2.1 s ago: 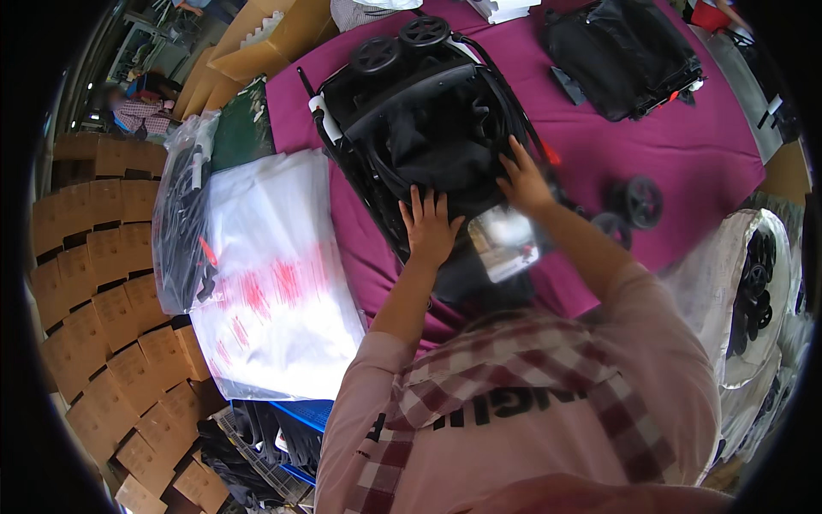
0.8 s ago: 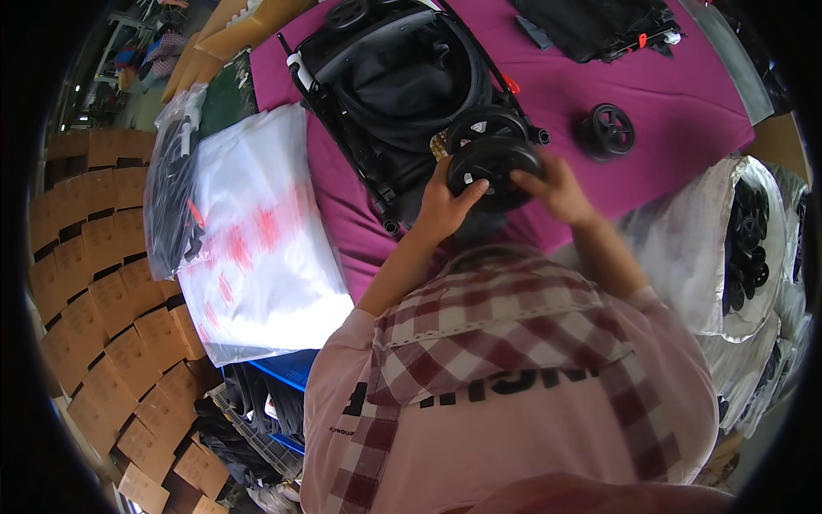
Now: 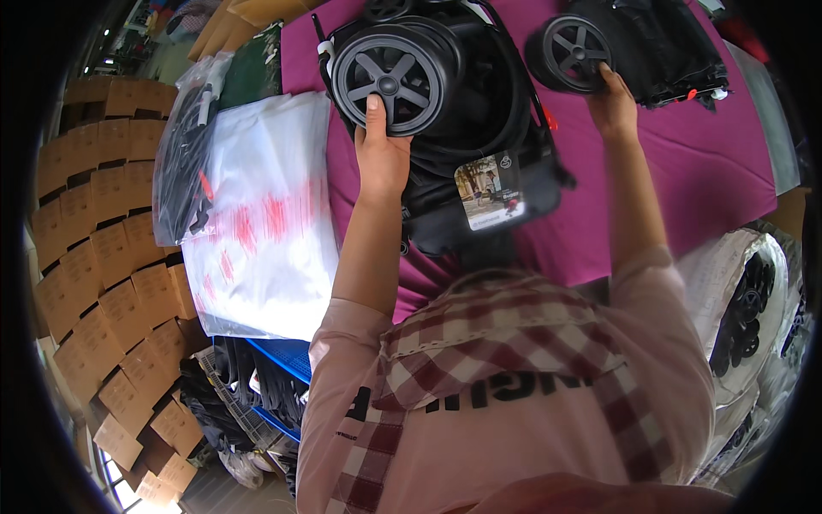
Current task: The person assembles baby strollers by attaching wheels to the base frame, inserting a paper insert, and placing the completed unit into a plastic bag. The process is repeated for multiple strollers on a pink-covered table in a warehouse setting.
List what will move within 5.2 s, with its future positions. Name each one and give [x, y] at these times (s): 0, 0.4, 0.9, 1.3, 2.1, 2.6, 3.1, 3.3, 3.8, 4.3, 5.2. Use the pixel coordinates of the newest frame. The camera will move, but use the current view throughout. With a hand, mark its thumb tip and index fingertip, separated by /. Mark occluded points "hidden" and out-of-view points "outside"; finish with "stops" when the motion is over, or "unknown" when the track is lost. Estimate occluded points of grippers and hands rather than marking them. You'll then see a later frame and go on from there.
folded black stroller: [456, 144] [456, 144] [456, 144] [456, 144] [433, 121] [440, 121] [439, 114] [437, 116] [435, 114] [435, 114] [446, 126]
black double wheel assembly: [393, 80] [426, 106] [428, 90] [446, 106] [436, 81] [436, 81] [436, 81] [436, 81] [452, 80] [420, 68] [407, 70]
black double wheel assembly: [570, 54] [507, 80] [500, 71] [504, 68] [499, 55] [501, 56] [498, 57] [478, 54] [505, 61] [486, 45] [479, 56]
left hand: [374, 99]/[394, 87] [423, 116]/[428, 121] [442, 96]/[424, 66] [455, 108]/[433, 87] [390, 140]/[369, 113] [392, 138]/[379, 120] [408, 115]/[370, 103] [414, 120]/[373, 103] [484, 113]/[458, 96] [406, 67]/[407, 74] [378, 124]/[367, 124]
right hand: [597, 75]/[596, 70] [526, 81]/[537, 72] [460, 90]/[464, 49] [500, 94]/[505, 61] [502, 78]/[502, 50] [505, 83]/[504, 55] [505, 82]/[501, 53] [487, 93]/[475, 62] [506, 91]/[508, 65] [499, 76]/[489, 51] [541, 95]/[552, 72]

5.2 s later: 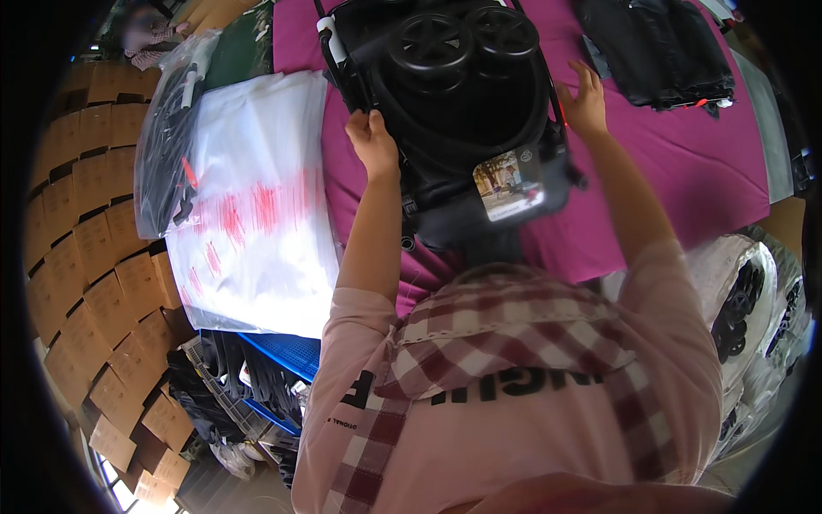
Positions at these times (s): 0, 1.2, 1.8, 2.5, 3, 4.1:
folded black stroller: [456, 116] [445, 114] [449, 118] [441, 126] [433, 80] [437, 109]
left hand: [381, 109]/[367, 109] [385, 226]/[387, 223] [397, 225]/[407, 239] [398, 247]/[391, 220] [387, 175]/[376, 159] [322, 244]/[300, 236]
right hand: [554, 88]/[567, 66] [542, 203]/[537, 204] [551, 196]/[542, 200] [563, 217]/[559, 187] [552, 146]/[554, 126] [506, 125]/[514, 88]

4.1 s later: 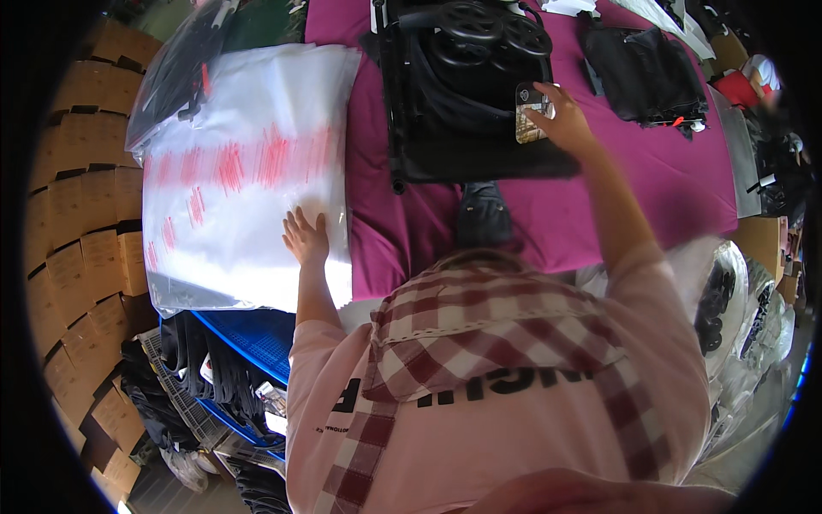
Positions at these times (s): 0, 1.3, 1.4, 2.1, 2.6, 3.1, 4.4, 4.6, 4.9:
folded black stroller: [475, 87] [462, 74] stops
clear plastic bag with red print: [250, 173] [255, 211] [279, 211] [414, 285] [411, 327] [400, 320] [413, 250] [404, 259] [404, 260]
left hand: [321, 218]/[298, 207] [388, 208]/[389, 206] [433, 225]/[422, 233] [352, 306]/[340, 303] [344, 351]/[319, 329] [354, 360]/[341, 336] [367, 281]/[369, 274] [363, 289]/[365, 284] [363, 293]/[366, 288]
right hand: [529, 112]/[537, 85] [430, 200]/[430, 197] [430, 212]/[432, 223] [479, 255]/[482, 252] [369, 329]/[333, 324] [457, 99]/[465, 60] [444, 16]/outside [493, 17]/[501, 1] [495, 138]/[500, 113]

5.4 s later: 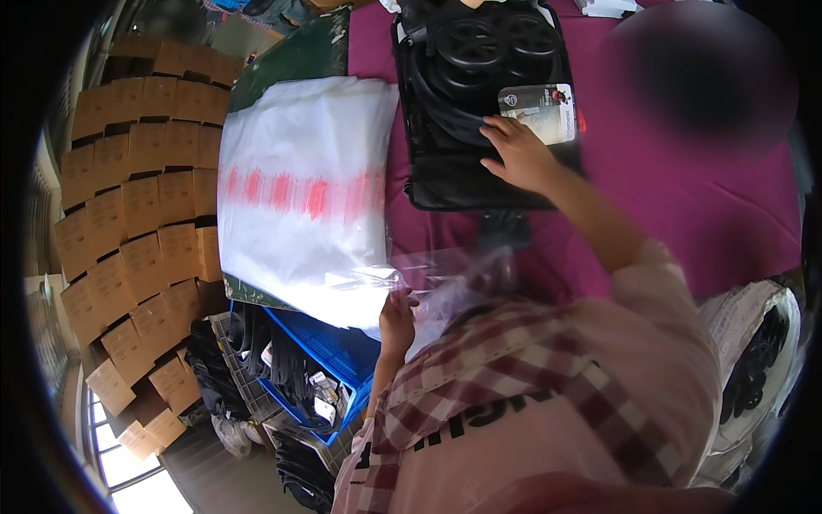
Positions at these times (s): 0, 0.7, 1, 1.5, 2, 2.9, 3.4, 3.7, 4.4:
clear plastic bag with red print: [434, 283] [418, 266] [442, 268] [440, 271] [440, 267] [437, 293] [429, 370] [406, 431] [330, 487]
left hand: [403, 293]/[410, 292] [410, 258]/[414, 250] [418, 258]/[420, 250] [417, 265]/[417, 257] [417, 266]/[417, 254] [401, 303]/[403, 291] [414, 406]/[389, 396] [388, 459]/[370, 459] [365, 500]/[355, 500]
right hand: [487, 163]/[485, 131] [479, 144]/[480, 114] [493, 90]/[492, 63] [473, 82]/[481, 54] [489, 102]/[495, 73] [446, 97]/[440, 59] [411, 267]/[405, 262] [402, 425]/[394, 423] [289, 412]/[288, 402]

